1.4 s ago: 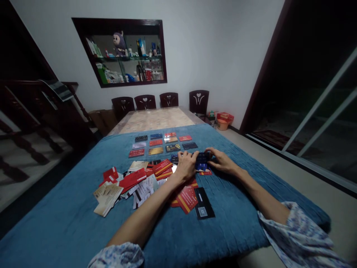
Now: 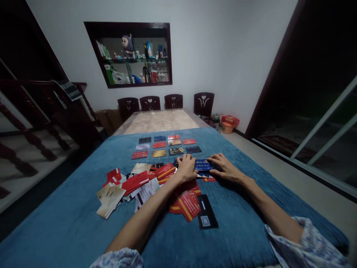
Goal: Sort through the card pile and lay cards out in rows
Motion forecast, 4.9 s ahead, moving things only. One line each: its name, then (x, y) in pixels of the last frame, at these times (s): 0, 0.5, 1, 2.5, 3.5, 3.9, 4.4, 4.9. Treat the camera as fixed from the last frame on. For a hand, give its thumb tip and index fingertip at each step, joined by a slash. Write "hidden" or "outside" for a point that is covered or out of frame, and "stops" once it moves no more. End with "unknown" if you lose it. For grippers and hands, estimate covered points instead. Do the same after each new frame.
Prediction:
stack of blue cards: (203, 165) (198, 163) (189, 161) (166, 153) (159, 148) (159, 145) (159, 141) (160, 139)
left hand: (196, 171)/(197, 165) (190, 170)/(191, 164) (182, 168)/(183, 162) (161, 160)/(162, 155) (156, 154)/(156, 150) (155, 151)/(156, 148) (156, 147)/(157, 144) (156, 144)/(157, 141)
right hand: (209, 171)/(204, 161) (204, 170)/(199, 161) (195, 168)/(192, 160) (173, 159)/(171, 152) (167, 152)/(166, 148) (166, 150)/(165, 146) (166, 146)/(165, 142) (165, 143)/(165, 139)

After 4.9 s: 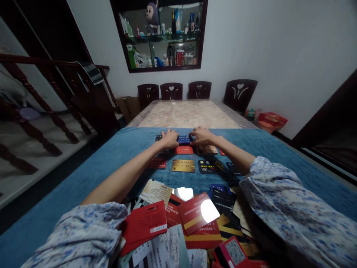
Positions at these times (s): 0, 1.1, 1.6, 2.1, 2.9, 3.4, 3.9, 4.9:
stack of red cards with round emblem: (144, 224) (144, 224) (144, 224) (144, 224) (144, 224) (146, 226) (145, 226) (148, 202)
left hand: (177, 144)/(179, 141) (176, 143)/(179, 139) (176, 142)/(180, 134) (170, 147)/(174, 141) (147, 196)/(155, 190) (136, 231)/(146, 215) (140, 240)/(149, 219) (132, 202)/(148, 192)
right hand: (190, 145)/(189, 138) (191, 143)/(189, 139) (191, 144)/(188, 135) (189, 145)/(186, 140) (163, 204)/(160, 197) (162, 235)/(154, 214) (163, 229)/(161, 220) (164, 193)/(159, 192)

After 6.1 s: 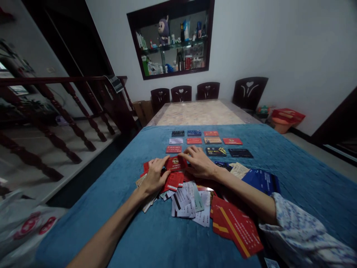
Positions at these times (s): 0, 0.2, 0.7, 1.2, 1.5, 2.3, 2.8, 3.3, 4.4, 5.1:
stack of red cards with round emblem: (175, 163) (174, 163) (175, 164) (178, 164) (184, 163) (211, 155) (224, 149) (231, 142) (235, 137) (233, 138)
left hand: (167, 170)/(170, 157) (167, 172)/(171, 157) (167, 172)/(171, 159) (169, 171)/(174, 160) (175, 170)/(179, 160) (200, 162)/(204, 153) (213, 155)/(215, 149) (223, 150)/(222, 143) (225, 142)/(225, 140) (224, 143)/(224, 141)
right hand: (185, 166)/(178, 156) (184, 168)/(178, 157) (185, 170)/(180, 158) (187, 170)/(183, 157) (193, 169)/(188, 157) (218, 162)/(213, 152) (230, 156)/(225, 147) (237, 150)/(233, 142) (240, 143)/(237, 139) (241, 143)/(235, 141)

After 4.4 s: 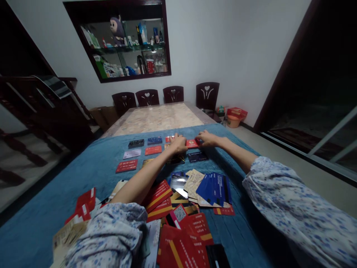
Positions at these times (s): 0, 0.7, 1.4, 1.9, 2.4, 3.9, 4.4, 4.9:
stack of red cards with gold stripe: (158, 195) (158, 195) (158, 195) (158, 195) (158, 195) (158, 197) (156, 196) (150, 192)
left hand: (185, 149)/(185, 147) (184, 149)/(186, 147) (183, 148)/(184, 147) (176, 152)/(180, 153) (164, 163)/(170, 165) (150, 212)/(153, 203) (145, 209)/(150, 207) (133, 199)/(144, 190)
right hand: (199, 148)/(197, 143) (200, 147)/(195, 145) (199, 146)/(194, 140) (197, 145)/(192, 146) (187, 154)/(184, 157) (171, 199)/(166, 195) (169, 197)/(164, 198) (162, 186)/(154, 185)

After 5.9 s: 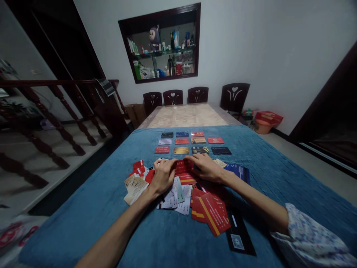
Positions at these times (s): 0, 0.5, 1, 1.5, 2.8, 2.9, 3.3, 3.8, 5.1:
stack of red cards with gold stripe: (182, 166) (182, 166) (182, 166) (183, 166) (181, 146) (181, 145) (181, 142) stops
left hand: (173, 169)/(178, 162) (173, 170)/(177, 162) (174, 174)/(177, 162) (174, 173)/(178, 164) (174, 153)/(176, 147) (174, 151)/(177, 146) (175, 148)/(178, 143) stops
right hand: (193, 168)/(184, 161) (193, 171)/(184, 159) (191, 172)/(186, 160) (191, 173)/(187, 162) (188, 152)/(188, 148) (188, 151)/(188, 147) (188, 147)/(189, 144) stops

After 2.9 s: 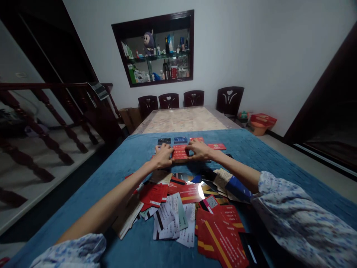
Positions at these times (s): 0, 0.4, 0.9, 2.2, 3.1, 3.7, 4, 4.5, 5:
bunch of red cards with gold stripe: (221, 239) (221, 239) (221, 239) (221, 239) (221, 239) (221, 239) (221, 239) (222, 231) (206, 187)
left hand: (172, 161)/(175, 154) (173, 156)/(176, 151) (174, 152)/(176, 150) (172, 153)/(174, 150) (180, 160)/(186, 155) (194, 185)/(200, 180) (204, 207)/(212, 200) (215, 244)/(231, 223) (203, 198)/(205, 182)
right hand: (188, 160)/(188, 155) (187, 155)/(188, 151) (188, 152)/(187, 148) (187, 151)/(187, 149) (190, 153)/(187, 149) (203, 171)/(197, 166) (209, 178)/(203, 175) (213, 180)/(205, 177) (209, 180)/(204, 176)

